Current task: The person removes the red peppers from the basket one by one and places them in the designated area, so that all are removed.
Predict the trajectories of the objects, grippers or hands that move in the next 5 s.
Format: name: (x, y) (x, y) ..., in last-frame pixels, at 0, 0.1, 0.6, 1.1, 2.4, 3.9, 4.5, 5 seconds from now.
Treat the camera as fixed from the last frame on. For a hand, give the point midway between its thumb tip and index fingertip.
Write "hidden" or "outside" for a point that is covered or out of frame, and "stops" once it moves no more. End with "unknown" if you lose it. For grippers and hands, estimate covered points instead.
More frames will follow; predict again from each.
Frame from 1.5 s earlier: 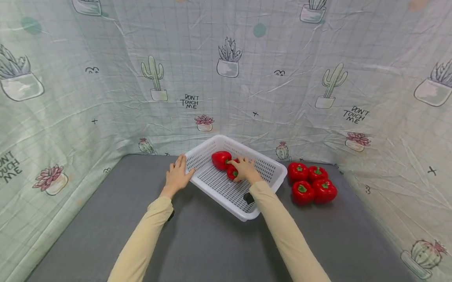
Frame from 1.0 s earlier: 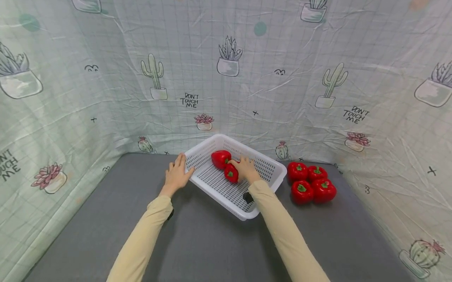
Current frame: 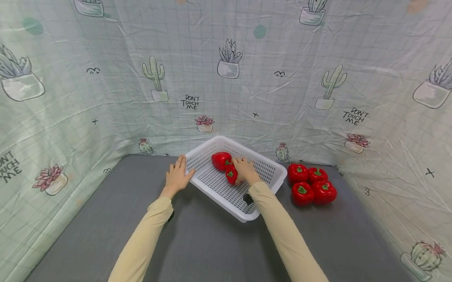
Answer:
red bell pepper: (232, 174) (232, 174) (230, 170) (228, 167) (245, 169) (281, 188) (292, 198) (303, 206)
right hand: (232, 172) (232, 171) (228, 170) (225, 167) (241, 170) (277, 187) (291, 198) (300, 207)

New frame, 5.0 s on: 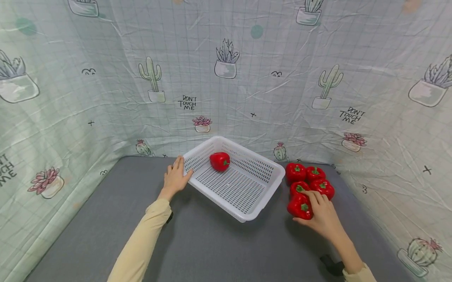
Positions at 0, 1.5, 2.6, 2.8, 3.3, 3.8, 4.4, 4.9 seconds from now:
red bell pepper: (301, 206) (309, 211) stops
right hand: (298, 207) (306, 212) (304, 212) (304, 211) (305, 212) (302, 210) (294, 201) (287, 176)

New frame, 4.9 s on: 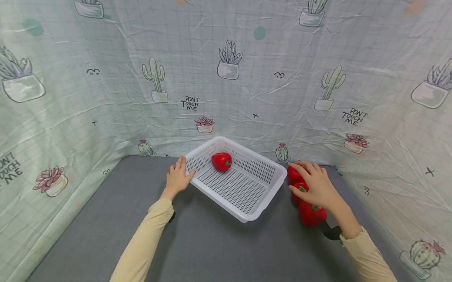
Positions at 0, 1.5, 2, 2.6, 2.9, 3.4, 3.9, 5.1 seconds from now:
right hand: (289, 177) (240, 139) (230, 149) (221, 160) (220, 164) (221, 165) (221, 165) (218, 160)

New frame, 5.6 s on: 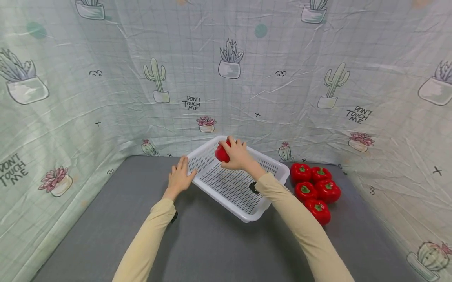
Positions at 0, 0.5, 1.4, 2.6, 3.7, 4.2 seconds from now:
red bell pepper: (225, 151) (231, 155) (248, 167) (296, 192) (343, 201) (346, 201)
right hand: (219, 152) (224, 154) (241, 167) (290, 190) (340, 194) (346, 194)

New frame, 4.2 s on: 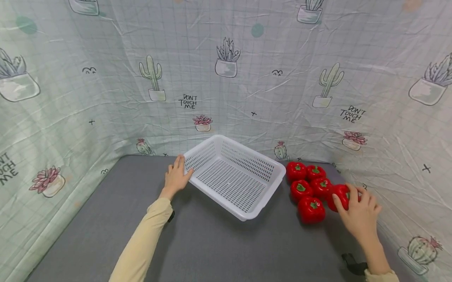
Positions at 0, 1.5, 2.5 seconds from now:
red bell pepper: (341, 198) (333, 205) (331, 205)
right hand: (341, 191) (332, 201) (331, 201)

